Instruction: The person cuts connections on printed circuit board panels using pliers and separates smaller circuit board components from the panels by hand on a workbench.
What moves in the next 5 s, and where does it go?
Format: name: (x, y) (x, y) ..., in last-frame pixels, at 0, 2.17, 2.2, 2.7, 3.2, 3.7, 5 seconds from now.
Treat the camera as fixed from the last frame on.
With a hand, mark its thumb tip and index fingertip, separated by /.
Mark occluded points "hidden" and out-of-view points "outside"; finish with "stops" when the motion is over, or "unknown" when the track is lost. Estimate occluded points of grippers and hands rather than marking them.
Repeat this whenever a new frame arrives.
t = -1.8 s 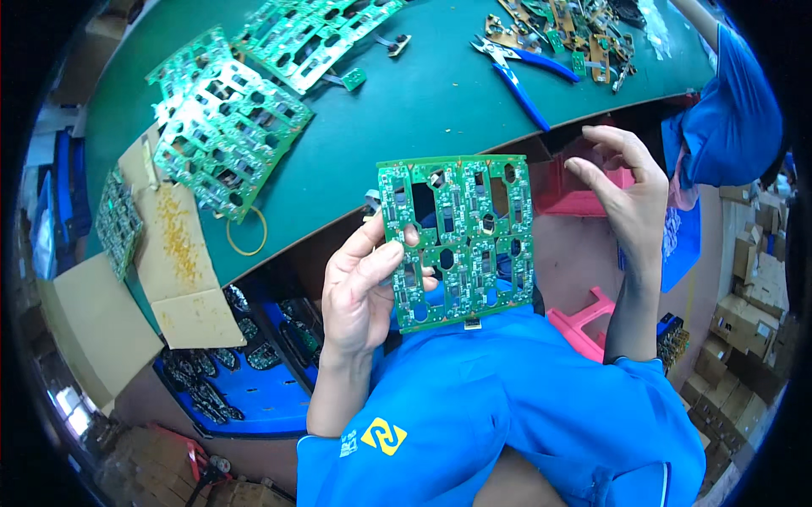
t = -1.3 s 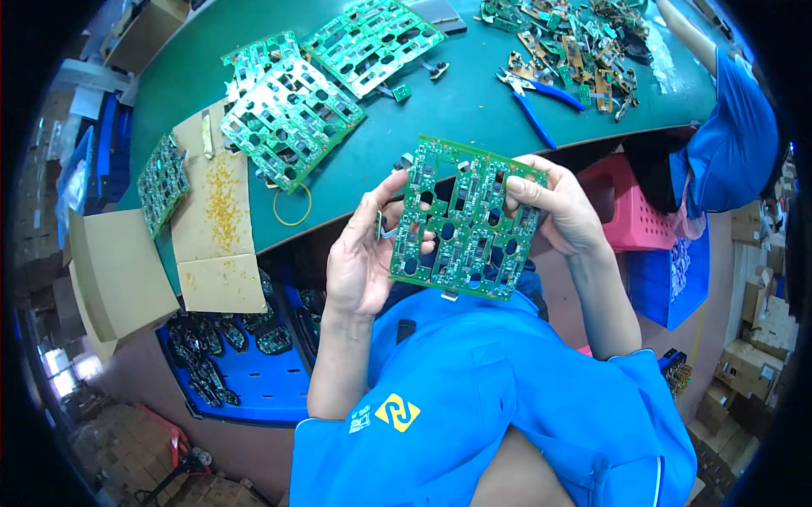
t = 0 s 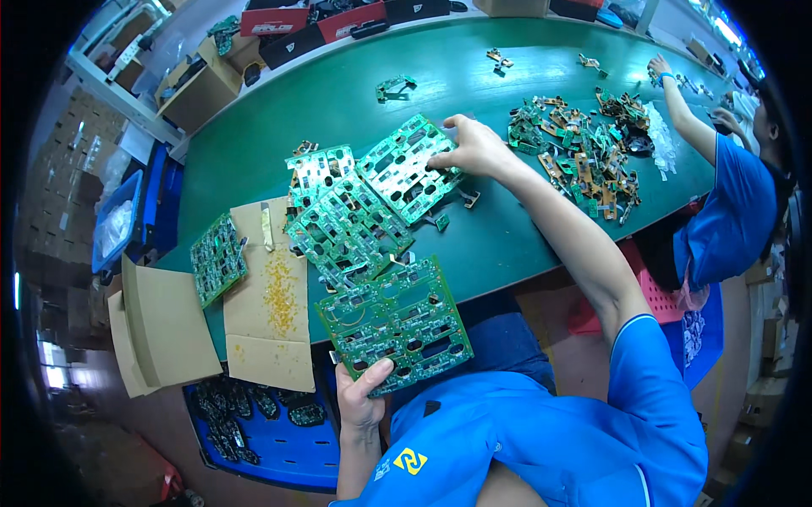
green circuit board panel: (395, 326) (440, 300) (435, 295) (467, 144) (438, 107) (439, 120) (439, 106)
green circuit board panel: (412, 167) (395, 224) stops
left hand: (385, 370)/(369, 330) (404, 338)/(391, 287) (406, 334)/(395, 284) (413, 167)/(410, 145) (410, 134)/(397, 121) (407, 147)/(400, 129) (439, 52)/(444, 23)
right hand: (438, 156)/(448, 136) (581, 290)/(584, 271) (583, 293)/(586, 265) (486, 159)/(473, 127) (467, 108)/(465, 99) (466, 122)/(463, 111) (456, 92)/(451, 59)

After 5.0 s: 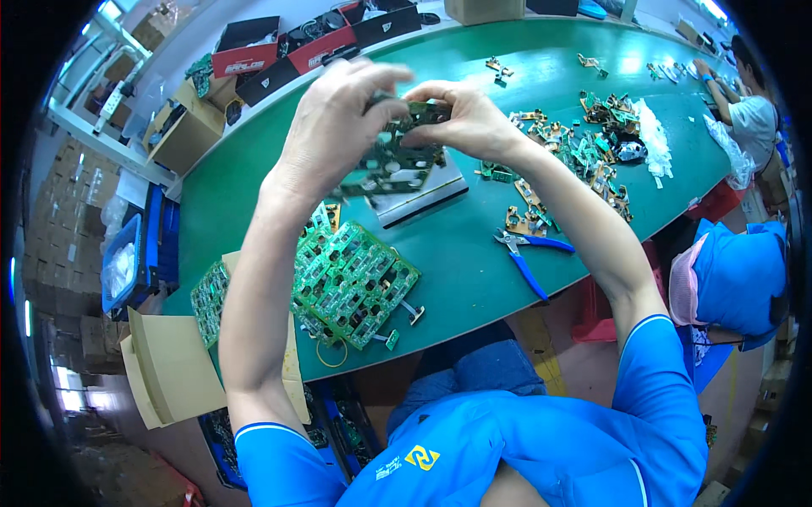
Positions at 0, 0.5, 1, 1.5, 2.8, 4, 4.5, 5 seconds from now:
green circuit board panel: (393, 152) (391, 131) (394, 128) (393, 146) (304, 191) (387, 320) (466, 341) (469, 351)
thin circuit board edge strip: hidden hidden hidden hidden (423, 194) (680, 265) hidden hidden
left hand: (383, 95)/(385, 61) (374, 158)/(368, 146) (363, 150)/(361, 132) (372, 175)/(373, 158) (294, 235)/(283, 213) (371, 364)/(361, 336) (447, 387)/(437, 358) (446, 380)/(451, 358)
right hand: (413, 131)/(405, 95) (421, 134)/(418, 115) (426, 129)/(419, 116) (438, 145)/(427, 135) (432, 150)/(426, 143) (646, 286)/(645, 275) (568, 280)/(561, 273) (502, 356)/(489, 314)

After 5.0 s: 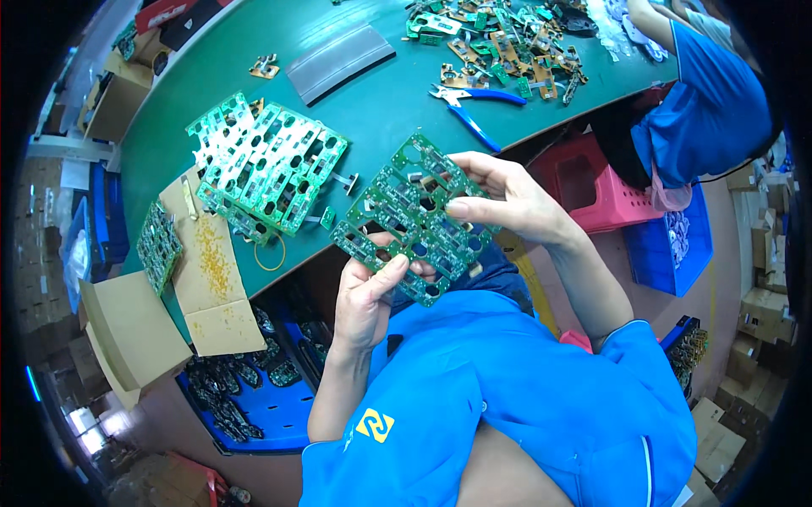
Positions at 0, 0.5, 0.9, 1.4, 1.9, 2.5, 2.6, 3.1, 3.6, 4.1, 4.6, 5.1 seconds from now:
green circuit board panel: (416, 218) (424, 225) (427, 228) (442, 188) (397, 144) (380, 111) (380, 110) (377, 102) (376, 83) hidden hidden hidden
small green circuit board section: hidden hidden hidden hidden hidden hidden hidden hidden hidden (311, 71) (320, 80) (349, 61)
small green circuit board section: hidden hidden hidden hidden hidden hidden hidden hidden hidden (415, 31) (420, 62) (420, 62)
left hand: (396, 258)/(399, 234) (389, 232)/(405, 220) (376, 228)/(402, 217) (427, 243)/(441, 217) (363, 130)/(357, 128) (332, 92)/(327, 108) (336, 86)/(331, 103) (356, 83)/(331, 96) (370, 91)/(340, 94) (338, 80)/(315, 75) (305, 74)/(304, 69) (325, 84)/(316, 76)
right hand: (456, 211)/(432, 171) (464, 210)/(445, 178) (474, 196)/(448, 178) (484, 170)/(470, 165) (436, 112)/(430, 115) (384, 63)/(390, 74) (381, 59)/(388, 70) (375, 71)/(394, 67) (380, 47)/(390, 52) (390, 26)/(408, 24) (377, 26)/outside (375, 49)/(365, 50)

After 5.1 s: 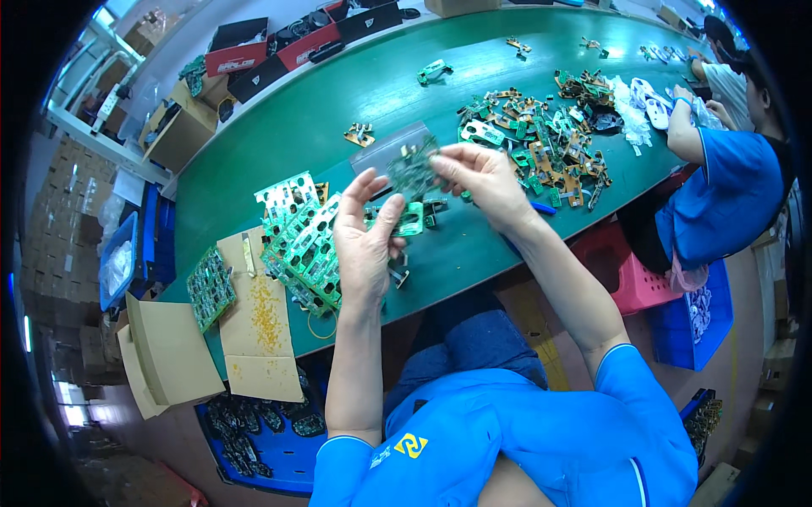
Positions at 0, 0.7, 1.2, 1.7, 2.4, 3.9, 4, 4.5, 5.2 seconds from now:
small green circuit board section: (412, 171) (424, 196) (417, 182) (390, 152) hidden hidden hidden hidden hidden
narrow circuit board section: (419, 215) (419, 215) (419, 215) (419, 215) (419, 215) (419, 215) (419, 215) (391, 200) (433, 225)
left hand: (392, 192)/(383, 180) (417, 209)/(410, 211) (419, 201)/(409, 197) (396, 170)/(384, 168) (188, 188)/(185, 196) (173, 216)/(177, 214) (153, 229)/(159, 226) (371, 204)/(373, 181) (418, 234)/(418, 240)
right hand: (435, 164)/(425, 161) (438, 183)/(436, 175) (435, 188)/(439, 183) (413, 157)/(415, 149) (294, 125)/(313, 103) (523, 243)/(519, 231) (503, 235)/(499, 222) (428, 207)/(431, 200) (436, 235)/(441, 232)

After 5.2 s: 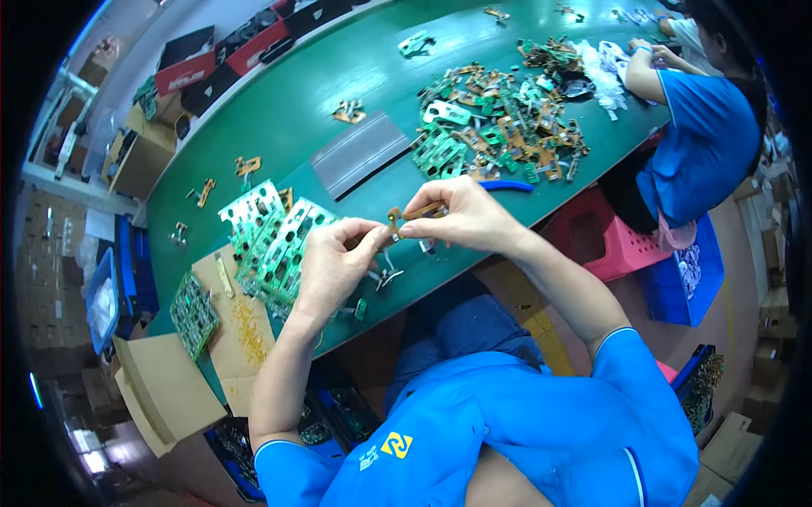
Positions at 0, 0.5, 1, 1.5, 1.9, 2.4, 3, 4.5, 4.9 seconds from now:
small green circuit board section: (439, 153) (439, 153) (432, 135) (437, 200) (440, 180) (438, 187) (418, 223) hidden hidden
left hand: (390, 230)/(391, 236) (445, 110)/(433, 91) (443, 160)/(429, 112) (417, 186)/(408, 158) (407, 188)/(411, 180) (433, 195)/(424, 189) (421, 231)/(407, 227) (461, 121)/(436, 88) (338, 270)/(300, 246)
right hand: (410, 228)/(415, 224) (517, 102)/(526, 86) (466, 174)/(466, 168) (458, 194)/(453, 197) (460, 175)/(457, 175) (452, 197)/(453, 186) (438, 236)/(444, 227) (505, 91)/(512, 72) (382, 208)/(380, 190)

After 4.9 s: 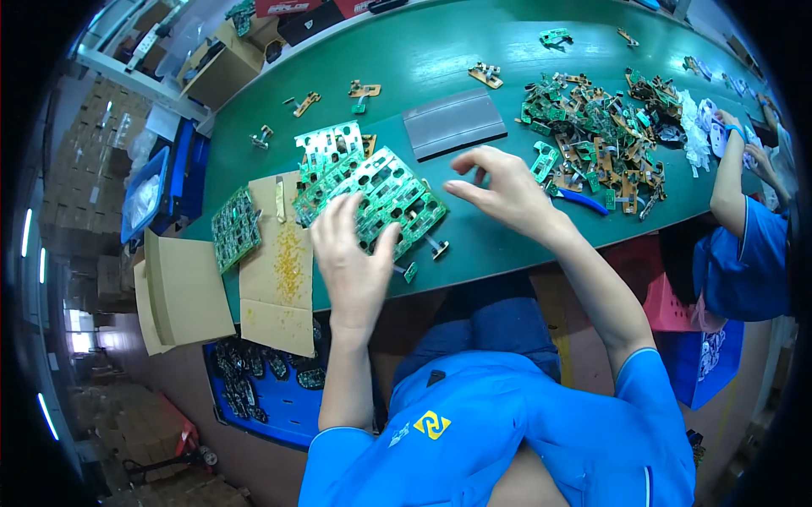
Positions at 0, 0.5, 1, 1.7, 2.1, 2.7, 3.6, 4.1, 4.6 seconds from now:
green circuit board panel: (393, 203) (359, 217) (397, 229) (433, 282) (433, 289) (446, 303) (453, 302) stops
left hand: (396, 231)/(366, 196) (363, 238)/(319, 210) (366, 277)/(339, 243) (439, 309)/(429, 274) (448, 330)/(439, 294) (468, 352)/(463, 322) (474, 353)/(464, 322) (472, 350)/(463, 320) (469, 347)/(462, 317)
right hand: (457, 184)/(460, 166) (409, 186)/(408, 159) (464, 212)/(457, 186) (571, 233)/(582, 209) (495, 301)/(488, 290) (497, 316)/(496, 313) stops

